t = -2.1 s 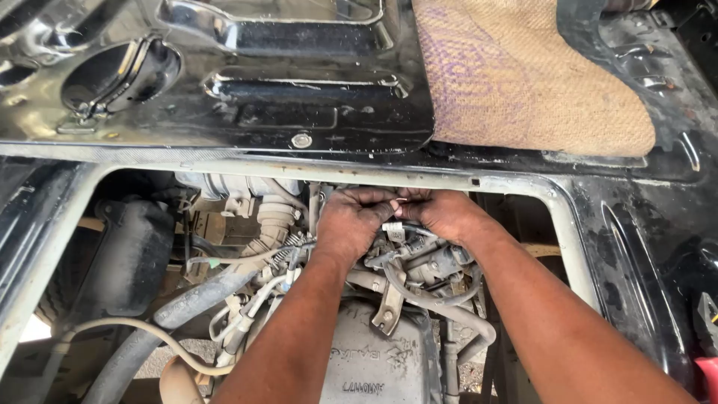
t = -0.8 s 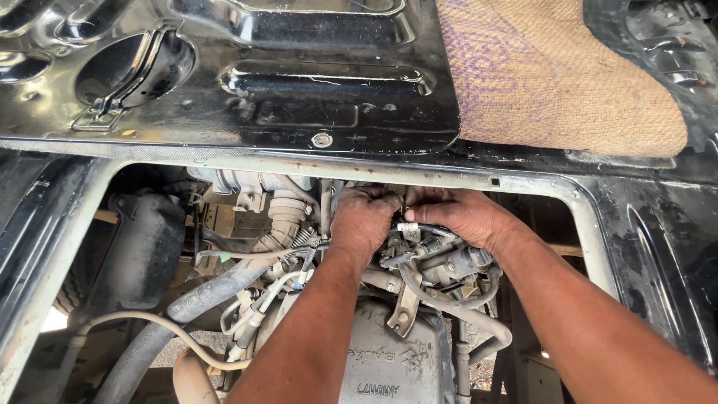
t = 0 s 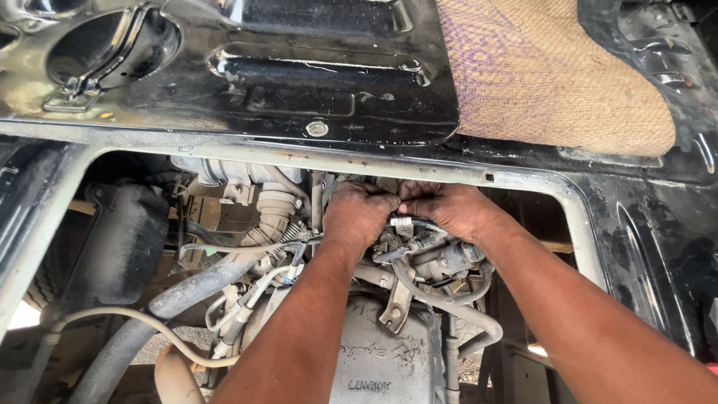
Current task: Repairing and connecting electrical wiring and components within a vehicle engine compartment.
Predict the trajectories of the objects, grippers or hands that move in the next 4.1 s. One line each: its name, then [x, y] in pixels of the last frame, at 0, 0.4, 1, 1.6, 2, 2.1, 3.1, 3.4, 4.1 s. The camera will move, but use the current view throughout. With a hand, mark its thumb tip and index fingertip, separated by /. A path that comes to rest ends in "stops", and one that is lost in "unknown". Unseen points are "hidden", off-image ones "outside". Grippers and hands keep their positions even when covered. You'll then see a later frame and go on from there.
left hand: [397, 200]/[390, 200] [400, 195]/[377, 186] [397, 207]/[398, 198] [387, 200]/[383, 199] [388, 192]/[379, 197] [388, 197]/[387, 206] [385, 207]/[380, 210] [381, 207]/[386, 210] [377, 211]/[375, 220]
right hand: [399, 213]/[403, 204] [411, 209]/[409, 199] [411, 207]/[406, 197] [402, 206]/[401, 198] [400, 206]/[399, 201] [399, 207]/[396, 200] [414, 224]/[403, 204] [402, 224]/[390, 200] [397, 218]/[391, 211]

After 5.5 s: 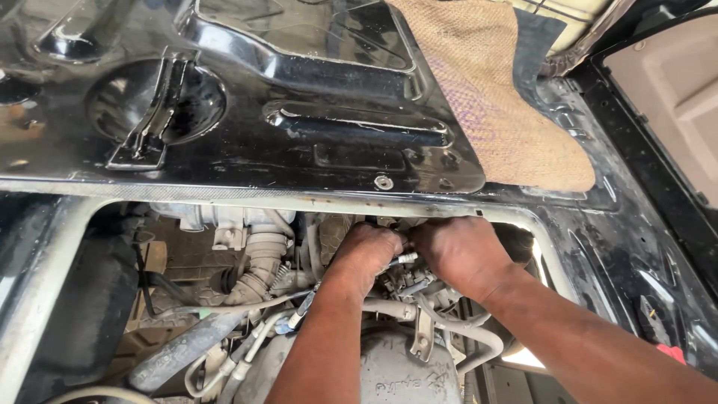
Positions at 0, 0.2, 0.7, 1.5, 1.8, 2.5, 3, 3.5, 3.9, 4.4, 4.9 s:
red-handled pliers: [666, 346] [666, 346] [666, 346] [666, 346] [692, 364] [501, 274] [488, 278] [476, 259] [467, 257] [472, 269] [469, 257]
left hand: [399, 245]/[393, 248] [396, 247]/[399, 243] [391, 247]/[400, 243] [398, 259]/[411, 250] [397, 258]/[408, 248] [390, 251]/[398, 245] stops
right hand: [428, 248]/[423, 244] [419, 240]/[414, 243] [448, 258]/[415, 235] outside/[649, 381] [677, 390]/[674, 377] [522, 303]/[490, 268] [493, 288]/[481, 291] [515, 285]/[489, 243] [515, 285]/[489, 249] [506, 299]/[499, 288] [516, 282]/[488, 235]

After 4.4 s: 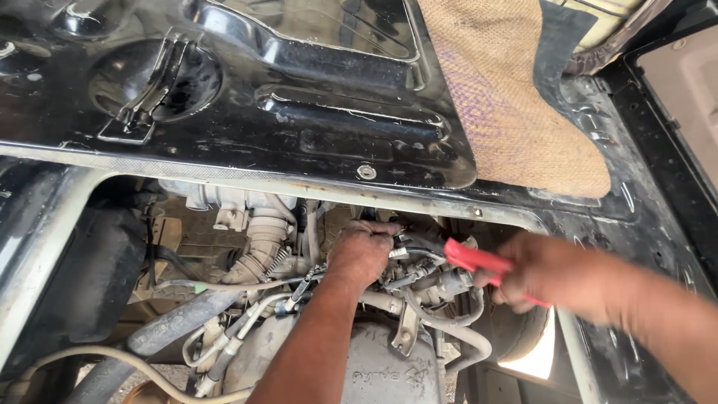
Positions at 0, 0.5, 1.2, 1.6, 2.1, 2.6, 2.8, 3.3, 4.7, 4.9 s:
red-handled pliers: [460, 255] [457, 241] [455, 243] [455, 241] [453, 239] [465, 254] [486, 283] [640, 296] hidden hidden
left hand: [384, 242]/[399, 231] [387, 243]/[400, 232] [384, 245]/[400, 235] [383, 245]/[401, 236] [385, 242]/[400, 232] [390, 244]/[403, 230] [405, 237]/[405, 229] [412, 218]/[380, 224] [396, 253]/[385, 247] [404, 261]/[392, 258]
right hand: [504, 295]/[499, 284] [516, 277]/[489, 227] [519, 277]/[495, 238] [526, 270]/[490, 237] [523, 268]/[494, 234] [503, 291]/[481, 280] [552, 352]/[528, 323] [599, 356]/[585, 335] unknown

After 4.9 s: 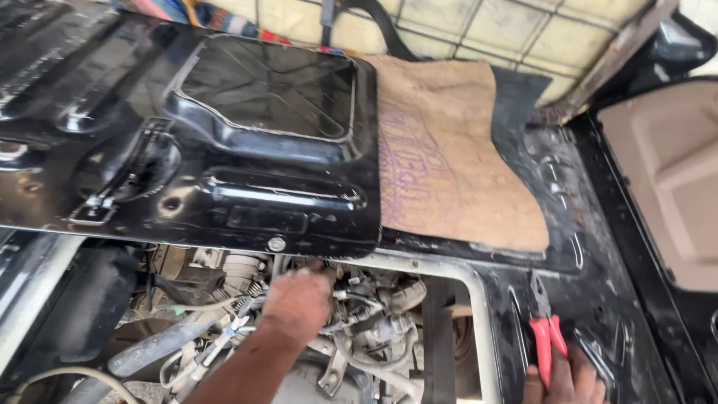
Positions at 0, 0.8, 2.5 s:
red-handled pliers: hidden [555, 333] [552, 350]
left hand: [324, 296]/[318, 292] [318, 293]/[309, 287] outside

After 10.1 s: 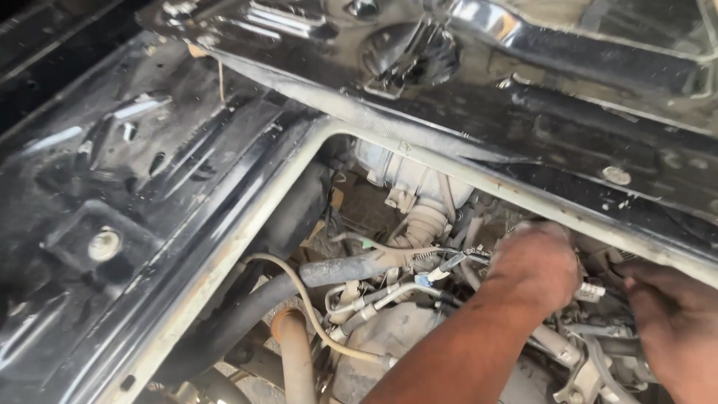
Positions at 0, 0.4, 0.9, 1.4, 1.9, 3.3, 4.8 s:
left hand: [569, 260]/[565, 247] [572, 257]/[569, 254] [577, 254]/[585, 247] [567, 246]/[567, 239] [570, 243]/[552, 226] [585, 237]/[568, 220] [583, 251]/[567, 239]
right hand: [639, 280]/[632, 273] [614, 262]/[614, 244] [629, 271]/[611, 241] [624, 267]/[610, 240] [601, 273]/[596, 251] [582, 253]/[586, 249] [594, 262]/[602, 255]

